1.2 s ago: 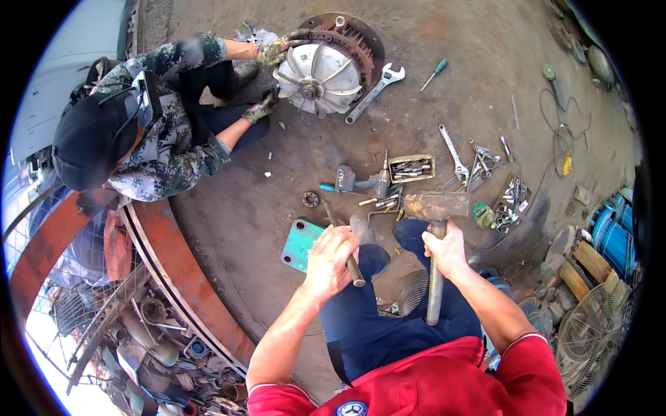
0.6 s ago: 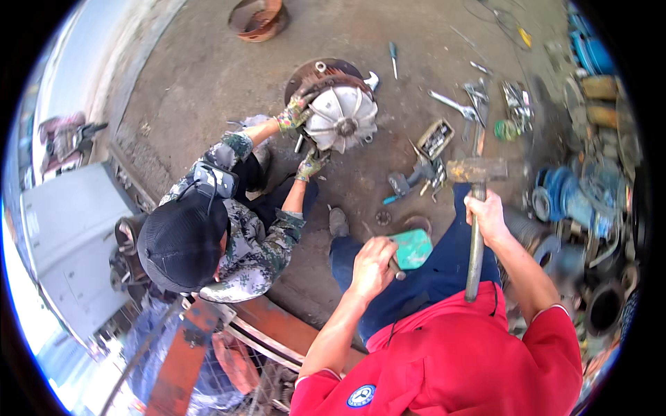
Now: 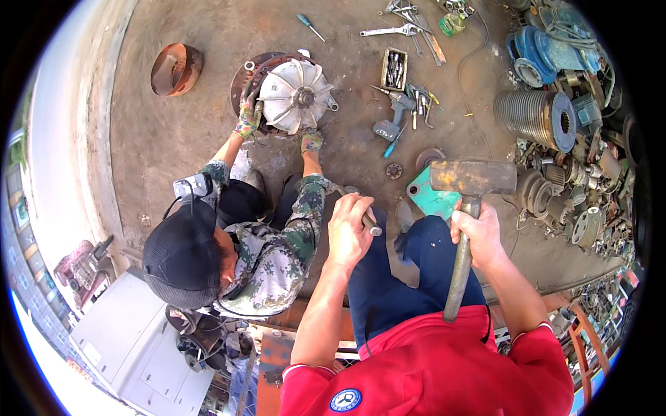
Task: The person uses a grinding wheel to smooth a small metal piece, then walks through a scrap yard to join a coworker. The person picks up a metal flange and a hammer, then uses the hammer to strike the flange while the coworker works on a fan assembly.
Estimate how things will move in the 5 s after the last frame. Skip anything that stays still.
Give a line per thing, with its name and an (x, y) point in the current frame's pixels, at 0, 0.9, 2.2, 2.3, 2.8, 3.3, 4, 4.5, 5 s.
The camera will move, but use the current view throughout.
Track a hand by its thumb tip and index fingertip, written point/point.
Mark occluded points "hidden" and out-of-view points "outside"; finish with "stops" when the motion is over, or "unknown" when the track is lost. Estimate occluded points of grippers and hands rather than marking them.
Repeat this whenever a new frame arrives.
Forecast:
sledgehammer with metal handle: (471, 200) (419, 240) (332, 240) (329, 243) (297, 228) (289, 222) (283, 229) (271, 228) (281, 214)
long steel chisel rod: (357, 209) (367, 174) (311, 147) (311, 146) (307, 148) (306, 147) (296, 147) (294, 145) (306, 148)
left hand: (368, 214)/(370, 202) (374, 188)/(384, 177) (316, 178)/(315, 172) (314, 177)/(313, 171) (306, 177)/(306, 170) (308, 177)/(305, 170) (294, 177)/(293, 170) (289, 173)/(289, 167) (303, 173)/(301, 167)
right hand: (454, 214)/(457, 211) (408, 246)/(411, 245) (320, 237)/(324, 238) (318, 238)/(322, 239) (287, 220)/(291, 221) (282, 213)/(284, 216) (274, 219)/(277, 220) (264, 218)/(266, 220) (274, 205)/(276, 206)

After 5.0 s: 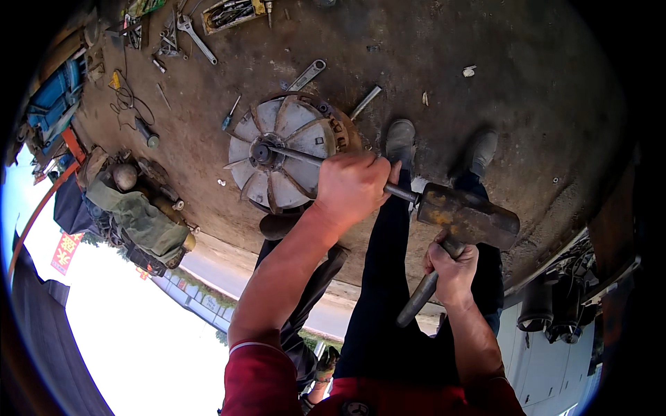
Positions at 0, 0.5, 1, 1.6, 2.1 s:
sledgehammer with metal handle: (457, 238) (540, 268) (462, 264) (461, 260) (472, 260)
long steel chisel rod: (337, 167) (336, 174) (335, 184) (343, 185) (358, 190)
left hand: (392, 170)/(374, 181) (393, 177)/(374, 187) (386, 186)/(368, 195) (398, 200)/(383, 207) (405, 206)/(396, 211)
right hand: (434, 247)/(438, 244) (516, 263)/(517, 261) (438, 266)/(442, 267) (437, 263)/(442, 259) (450, 260)/(455, 259)

